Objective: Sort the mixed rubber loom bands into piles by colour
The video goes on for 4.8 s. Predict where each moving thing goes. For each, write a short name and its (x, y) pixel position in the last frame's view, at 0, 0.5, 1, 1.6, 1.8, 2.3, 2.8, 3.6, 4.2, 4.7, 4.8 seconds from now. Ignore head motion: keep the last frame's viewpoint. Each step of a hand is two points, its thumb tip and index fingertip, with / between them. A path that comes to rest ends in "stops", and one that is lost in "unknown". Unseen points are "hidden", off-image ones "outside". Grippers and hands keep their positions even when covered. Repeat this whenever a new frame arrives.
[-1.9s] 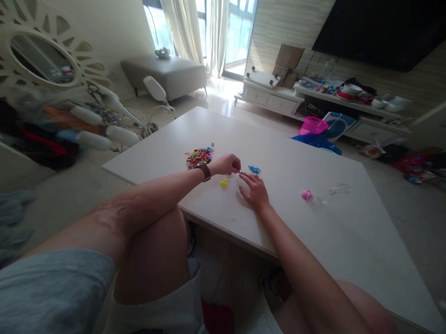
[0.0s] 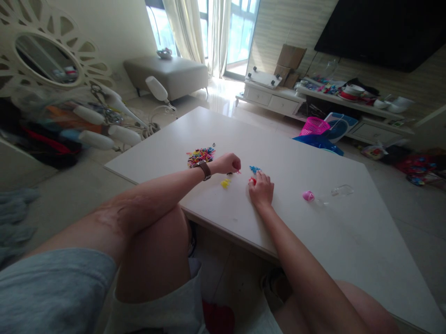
right hand: (252, 179)/(255, 170) (247, 182)/(245, 176) (244, 185)/(241, 173) (249, 181)/(245, 174) (257, 178)/(251, 175) (262, 176)/(255, 181) (262, 176)/(256, 187) (245, 185)/(242, 179) (243, 186)/(240, 174) stops

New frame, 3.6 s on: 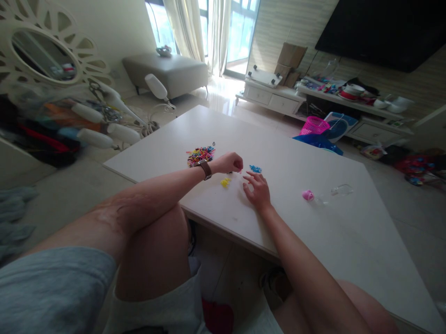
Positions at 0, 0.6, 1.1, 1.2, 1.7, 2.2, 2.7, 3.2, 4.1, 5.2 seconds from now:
pink loom band: (241, 171) (241, 171) (240, 171) (238, 167) (228, 162) (230, 162) hidden hidden hidden hidden
left hand: (239, 171)/(241, 171) (239, 173)/(242, 171) (240, 172)/(241, 171) (239, 169)/(239, 167) (227, 161)/(227, 160) (230, 161)/(230, 159) (241, 174)/(242, 173) (230, 177)/(234, 174) (223, 171)/(225, 168) (210, 153)/(210, 151)

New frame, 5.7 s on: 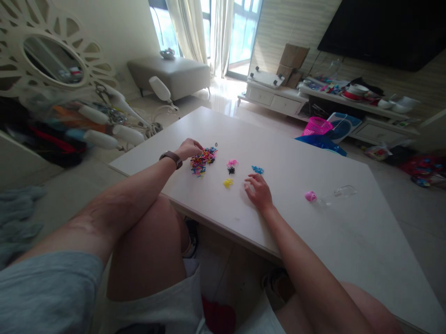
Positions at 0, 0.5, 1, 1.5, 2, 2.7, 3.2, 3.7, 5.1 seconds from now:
left hand: (203, 155)/(203, 152) (205, 159)/(205, 155) (205, 154)/(206, 151) (208, 154)/(207, 150) (207, 156)/(207, 151) stops

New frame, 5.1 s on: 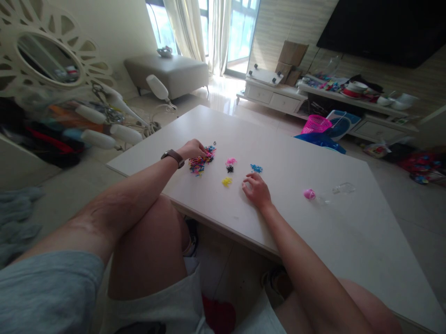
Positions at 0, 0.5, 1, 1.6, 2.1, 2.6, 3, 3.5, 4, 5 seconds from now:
red loom band: hidden hidden hidden hidden hidden hidden (217, 158) (239, 173) (241, 174) (254, 179)
left hand: (208, 158)/(206, 156) (205, 161)/(204, 159) (205, 161)/(205, 159) (205, 160)/(206, 158) (205, 162)/(207, 160) (203, 158)/(204, 157) (215, 161)/(216, 160) (235, 174)/(237, 175) (239, 174)/(240, 174) (238, 172)/(239, 171)
right hand: (244, 183)/(243, 184) (244, 183)/(242, 184) (244, 183)/(243, 184) (244, 184)/(243, 185) (244, 184)/(242, 185) (244, 184)/(243, 185) (244, 183)/(242, 183) (244, 184)/(241, 177) (242, 185)/(239, 176) (259, 175)/(254, 178)

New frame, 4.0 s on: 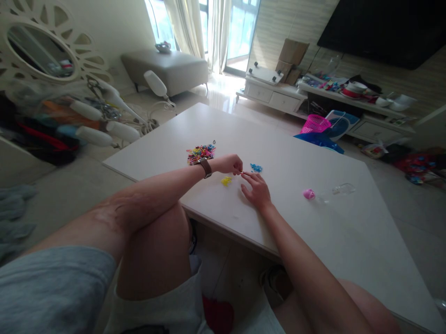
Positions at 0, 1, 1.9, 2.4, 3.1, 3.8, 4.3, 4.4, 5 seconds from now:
red loom band: (242, 173) (254, 179) hidden hidden hidden hidden hidden hidden hidden
left hand: (239, 174)/(240, 174) (239, 172)/(239, 171) (241, 175)/(241, 174) (230, 166)/(230, 164) (237, 172)/(238, 173) (228, 175)/(231, 174) (228, 171)/(231, 165) (228, 173)/(231, 165) (226, 174)/(229, 169)
right hand: (243, 185)/(239, 175) (260, 175)/(255, 178) (244, 185)/(240, 174) (245, 184)/(242, 175) (243, 185)/(240, 176) (244, 185)/(242, 179) stops

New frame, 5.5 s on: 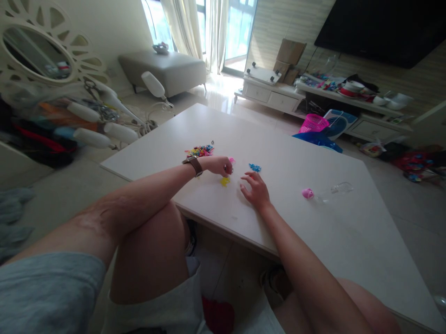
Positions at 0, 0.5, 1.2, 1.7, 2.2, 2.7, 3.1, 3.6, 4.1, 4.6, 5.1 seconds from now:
left hand: (227, 177)/(229, 176) (225, 184)/(227, 184) (224, 185)/(225, 187) (220, 172)/(224, 165) (224, 175)/(231, 169) (220, 173)/(226, 168) (219, 169)/(226, 167) (218, 167)/(225, 166) (221, 166)/(228, 165) (205, 142)/(205, 140) (218, 154)/(217, 150)

